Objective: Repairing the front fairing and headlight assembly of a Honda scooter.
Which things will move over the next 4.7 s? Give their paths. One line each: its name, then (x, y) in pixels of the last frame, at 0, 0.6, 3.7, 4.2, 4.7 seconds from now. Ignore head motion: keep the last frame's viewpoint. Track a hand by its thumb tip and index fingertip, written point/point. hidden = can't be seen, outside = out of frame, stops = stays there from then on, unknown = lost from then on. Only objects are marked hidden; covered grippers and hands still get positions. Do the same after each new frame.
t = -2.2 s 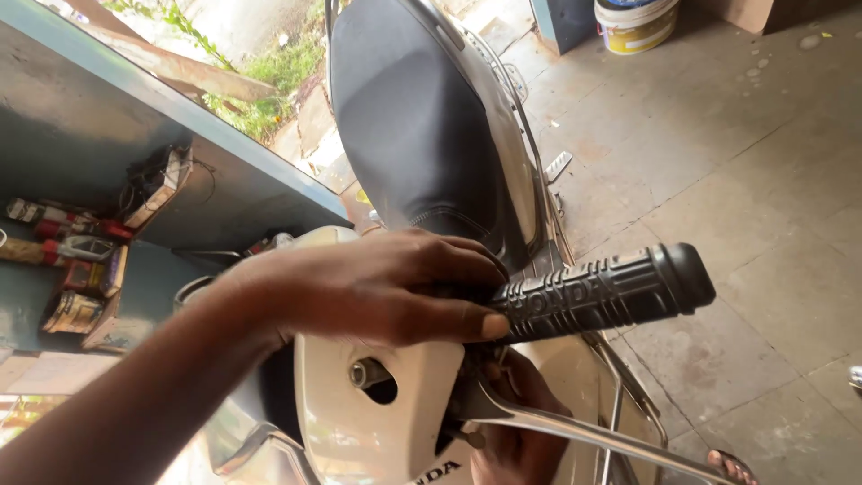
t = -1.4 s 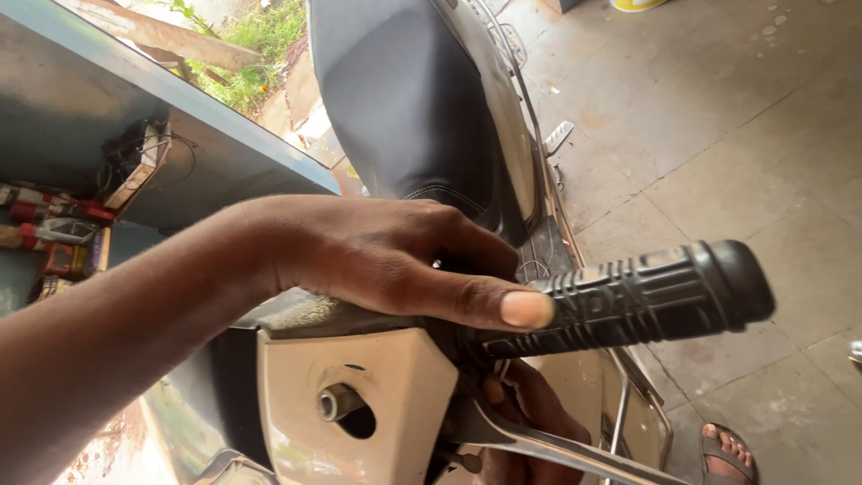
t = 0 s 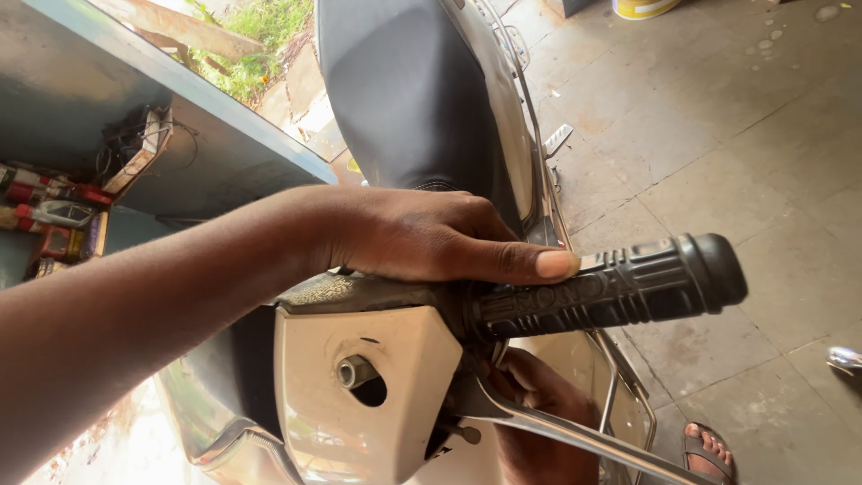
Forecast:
scooter handlebar with headlight fairing and speedometer: (263, 330) (248, 337) hidden (189, 435) (303, 362)
left hand: (556, 270)/(493, 322) (566, 280)/(473, 329) outside/(267, 459) (386, 444)/outside (396, 396)/(224, 471)
right hand: (473, 365)/(485, 338) (495, 365)/(489, 346) unknown

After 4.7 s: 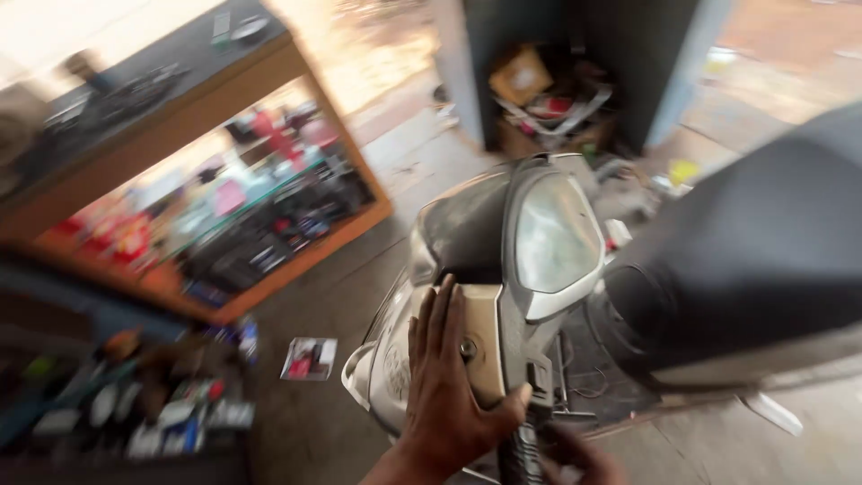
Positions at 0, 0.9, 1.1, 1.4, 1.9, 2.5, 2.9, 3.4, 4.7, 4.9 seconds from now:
scooter handlebar with headlight fairing and speedometer: (501, 263) (511, 239) (520, 227) (533, 232) (555, 233) (511, 242) (497, 256) (492, 257) (507, 245) (496, 250)
left hand: (522, 386)/(447, 290) (535, 374)/(451, 329) (541, 370)/(455, 327) (543, 361)/(458, 330) (547, 358)/(469, 347) (490, 368)/(425, 358) (460, 381)/(401, 370) (461, 365)/(408, 358) (483, 240)/(453, 230) (471, 247)/(445, 238)
right hand: (555, 450)/(557, 419) (538, 358)/(476, 320) (554, 354)/(491, 316) (610, 292)/(565, 245) (626, 180)/(597, 138) (549, 185)/(504, 167) (529, 177)/(500, 173) (522, 191)/(497, 182) (508, 182)/(479, 188) (499, 190)/(471, 196)

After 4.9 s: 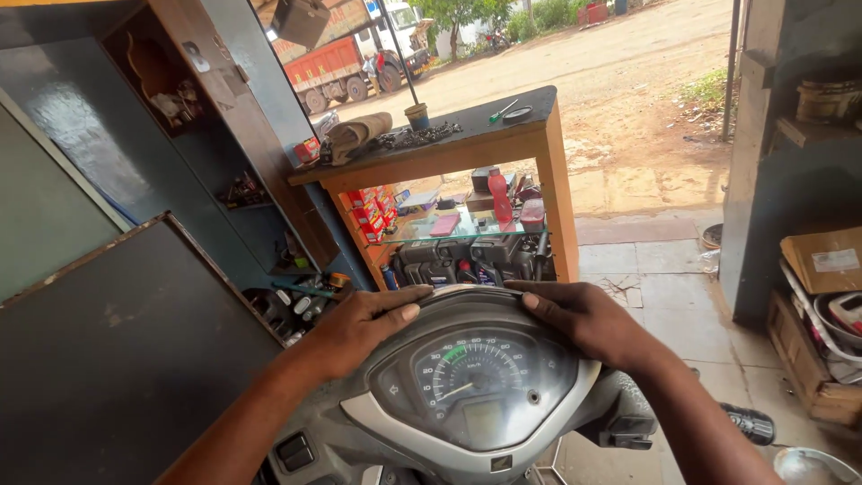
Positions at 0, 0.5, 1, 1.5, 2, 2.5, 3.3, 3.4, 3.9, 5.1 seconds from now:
scooter handlebar with headlight fairing and speedometer: (465, 353) (455, 356) (456, 356) (463, 362) (464, 363) (468, 357) (458, 365) (460, 367) (474, 373) (328, 345)
left hand: (416, 312)/(430, 294) (411, 330)/(422, 303) (411, 324)/(419, 290) (422, 354)/(420, 292) (422, 374)/(416, 283) (333, 450)/(325, 334) (269, 450)/(257, 382) (269, 441)/(260, 383) (280, 458)/(267, 398) outside/(251, 412)
right hand: (525, 301)/(513, 290) (514, 321)/(507, 305) (529, 356)/(530, 296) (592, 398)/(597, 328) (610, 415)/(617, 333) (627, 411)/(632, 330) (633, 433)/(643, 350) (631, 429)/(638, 352) (652, 430)/(653, 353) outside/(325, 350)

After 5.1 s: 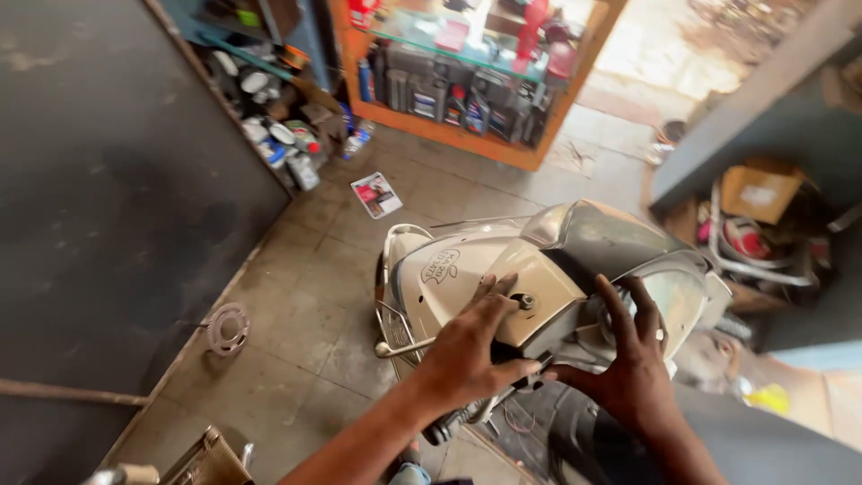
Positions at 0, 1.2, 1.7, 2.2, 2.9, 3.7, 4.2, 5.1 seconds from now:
scooter handlebar with headlight fairing and speedometer: (613, 276) (592, 284) (596, 296) (537, 266) (549, 248) (568, 261) stops
left hand: (535, 369)/(516, 308) (473, 292)/(525, 255) (458, 317)/(525, 370) (472, 321)/(508, 346) (495, 315)/(546, 358) (499, 374)/(501, 353) (502, 378)/(500, 353) (501, 369)/(497, 349)
right hand: (547, 376)/(605, 278) outside/(594, 484) (433, 411)/(454, 414) (468, 330)/(482, 331) (491, 321)/(502, 326) (490, 334)/(503, 342) (487, 338)/(497, 345) (486, 342)/(491, 352)

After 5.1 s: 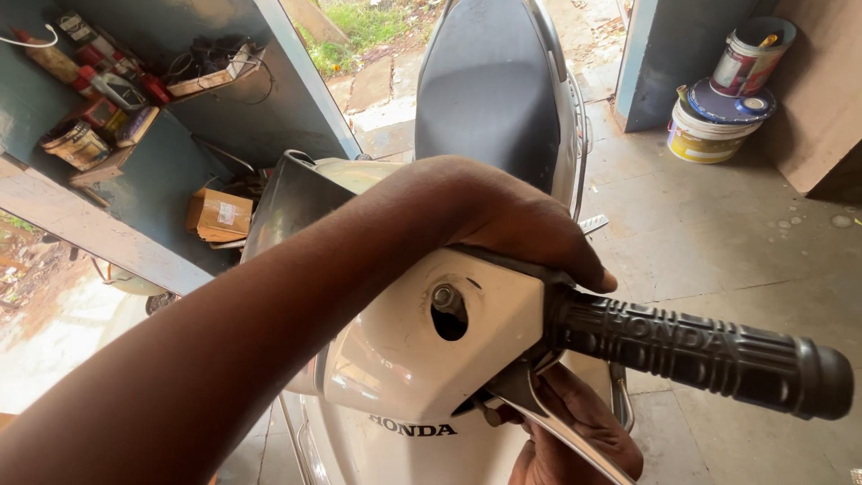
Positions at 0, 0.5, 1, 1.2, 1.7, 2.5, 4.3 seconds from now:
scooter handlebar with headlight fairing and speedometer: (317, 256) (313, 259) (311, 258) (308, 260) (313, 257) (314, 246) (305, 325)
left hand: (614, 292)/(561, 331) (598, 298)/(555, 324) (573, 299)/(541, 317) (571, 300)/(541, 320) (571, 295)/(548, 313) (586, 286)/(550, 301) unknown
right hand: (536, 376)/(543, 361) (526, 372)/(521, 356) (522, 363)/(513, 345) (522, 364)/(506, 352) (525, 351)/(502, 359) (581, 355)/(529, 350) (555, 299)/(512, 349)

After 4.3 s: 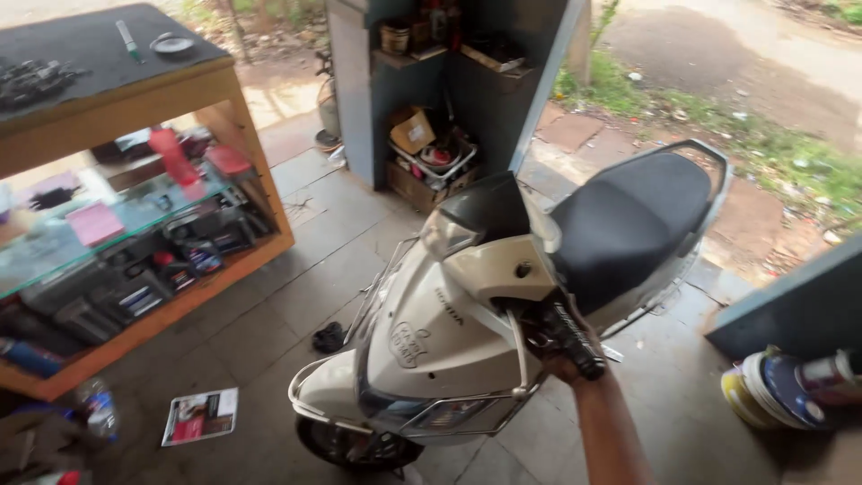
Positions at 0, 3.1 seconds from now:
scooter handlebar with headlight fairing and speedometer: (496, 232) (515, 235)
right hand: (574, 295)/(544, 301) (615, 352)/(644, 356)

